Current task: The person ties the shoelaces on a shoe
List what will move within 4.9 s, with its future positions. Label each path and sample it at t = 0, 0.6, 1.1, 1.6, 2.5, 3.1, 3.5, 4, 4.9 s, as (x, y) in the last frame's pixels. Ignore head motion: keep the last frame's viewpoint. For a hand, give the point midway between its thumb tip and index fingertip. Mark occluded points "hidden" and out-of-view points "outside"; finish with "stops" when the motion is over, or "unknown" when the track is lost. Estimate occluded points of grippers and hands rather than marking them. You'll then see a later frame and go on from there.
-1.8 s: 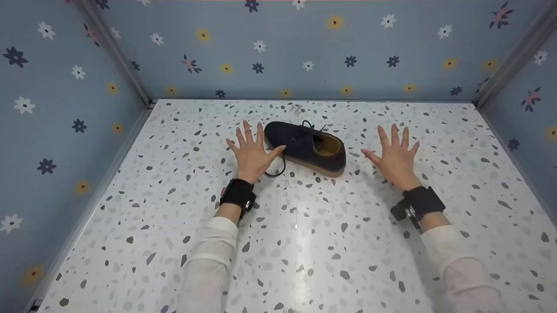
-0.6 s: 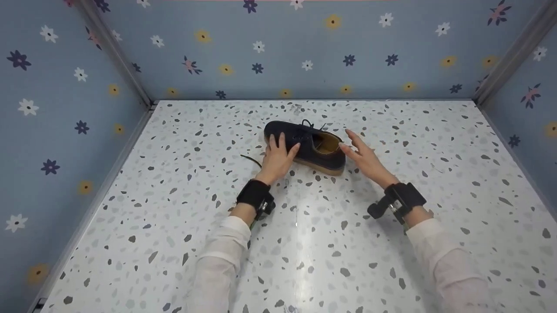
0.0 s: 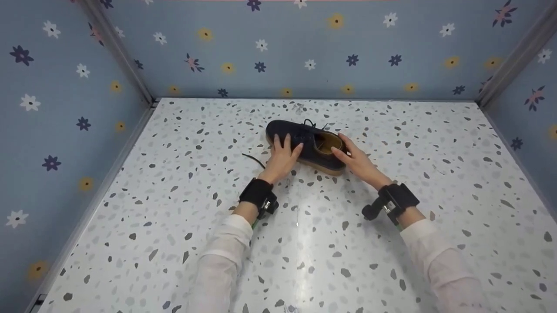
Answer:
navy lace-up shoe: (307, 146) (309, 148) (310, 151) (312, 154) (317, 160) (321, 167) (323, 171) stops
right hand: (330, 137) (326, 146) (323, 152) (324, 160) (326, 167) (332, 170) (332, 173) stops

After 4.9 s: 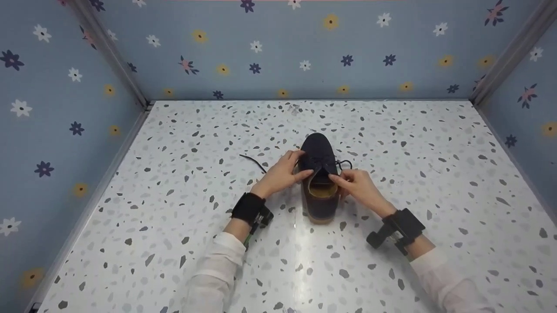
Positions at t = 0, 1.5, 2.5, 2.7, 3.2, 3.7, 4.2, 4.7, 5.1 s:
right hand: (329, 178) (329, 175) (329, 173) (329, 172) (330, 167) (329, 163) (336, 153) (339, 144) (340, 141)

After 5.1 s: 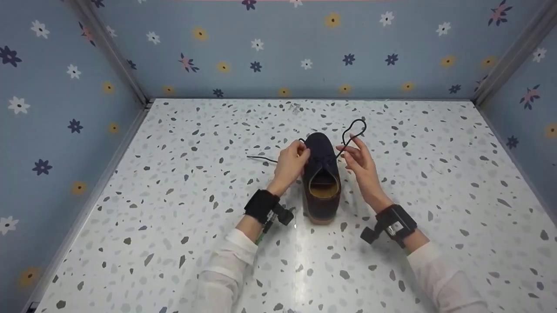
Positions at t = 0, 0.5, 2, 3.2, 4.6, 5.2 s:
left hand: (302, 147) (303, 146) (310, 144) (315, 145) stops
right hand: (341, 141) (342, 141) (345, 141) (338, 130) (326, 116) (322, 112)

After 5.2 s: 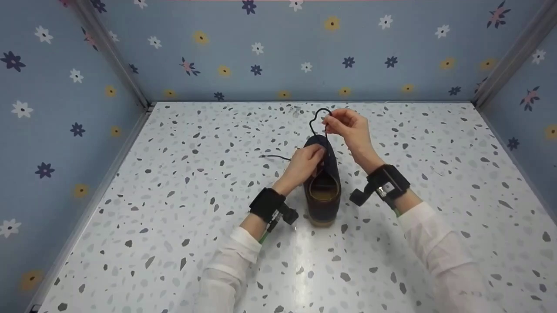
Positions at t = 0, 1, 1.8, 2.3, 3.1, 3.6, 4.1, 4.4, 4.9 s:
right hand: (321, 114) (318, 105) (315, 103) (310, 106) (306, 115) (316, 117) (317, 125) (318, 135) (315, 142)

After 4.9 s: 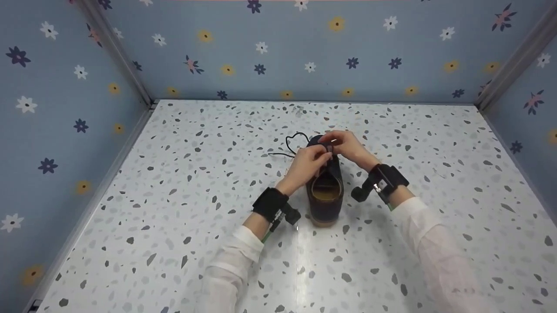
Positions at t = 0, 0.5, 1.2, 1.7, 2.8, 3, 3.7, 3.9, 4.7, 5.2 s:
right hand: (318, 142) (319, 143) (319, 140) (324, 134) (343, 130) (346, 129) (357, 126) (359, 126) (366, 128) (361, 131)

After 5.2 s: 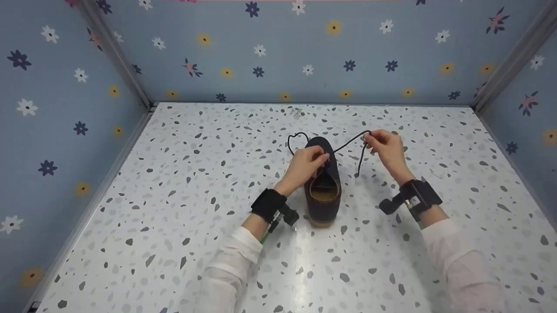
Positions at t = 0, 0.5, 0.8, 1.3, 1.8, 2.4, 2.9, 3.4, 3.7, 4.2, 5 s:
right hand: (358, 132) (355, 133) (355, 134) (356, 133) (355, 134) (353, 136) (355, 141) (354, 148) (348, 153) (340, 159) (328, 166)

